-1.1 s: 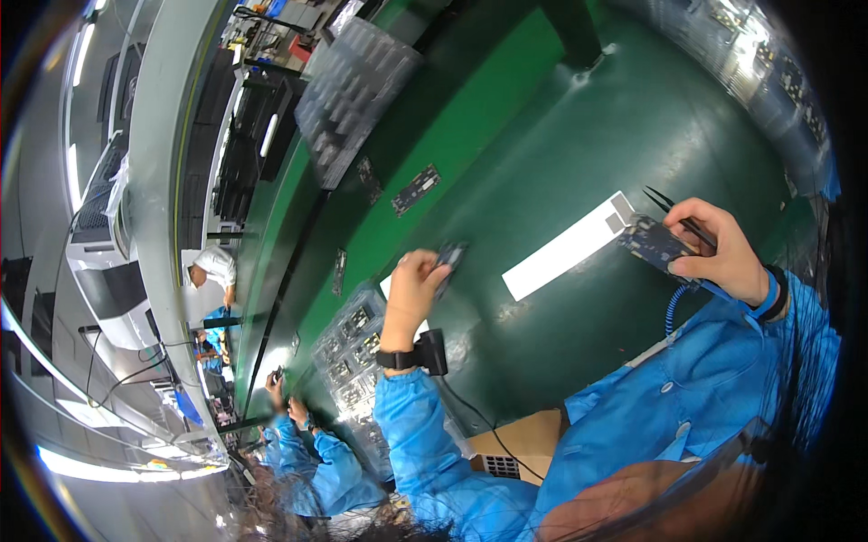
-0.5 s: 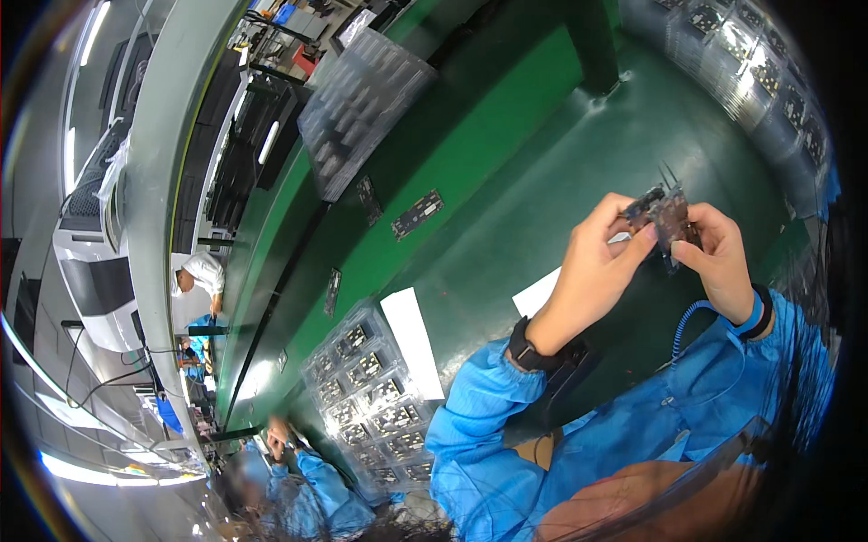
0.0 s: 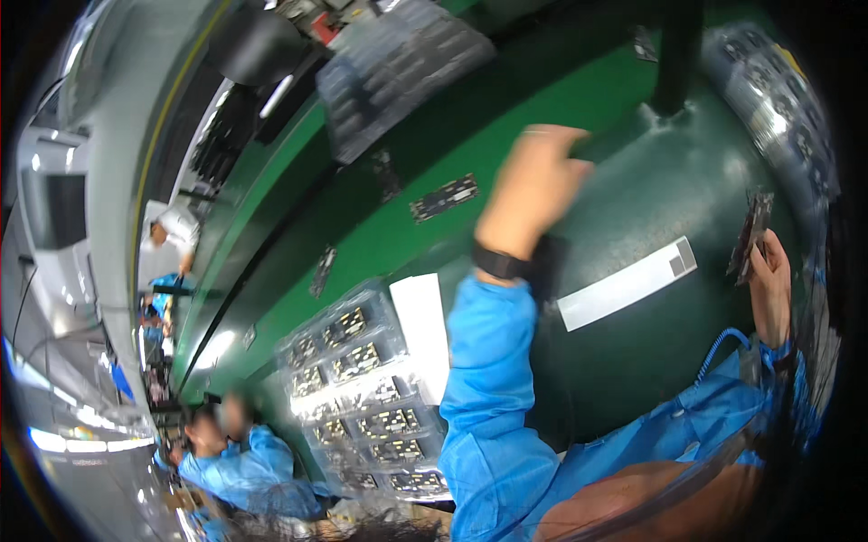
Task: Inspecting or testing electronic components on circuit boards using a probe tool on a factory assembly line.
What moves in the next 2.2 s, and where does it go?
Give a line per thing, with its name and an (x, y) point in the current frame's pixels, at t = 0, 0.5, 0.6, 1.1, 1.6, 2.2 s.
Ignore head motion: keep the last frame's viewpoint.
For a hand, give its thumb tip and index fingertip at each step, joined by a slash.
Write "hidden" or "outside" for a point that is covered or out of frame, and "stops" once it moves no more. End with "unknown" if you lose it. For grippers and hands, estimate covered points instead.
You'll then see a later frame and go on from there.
black circuit board: (753, 236) (755, 363) (765, 385) (787, 338) (795, 328) hidden
black circuit board: hidden hidden hidden (602, 155) (625, 166) (794, 218)
left hand: (597, 172)/(590, 140) (491, 159)/(488, 150) (528, 134)/(525, 126) (605, 144)/(600, 130) (600, 177)/(603, 149) (746, 396)/(775, 349)
right hand: (769, 262)/(766, 241) (755, 385)/(763, 367) (765, 399)/(775, 386) (786, 347)/(795, 336) (788, 338)/(800, 326) unknown

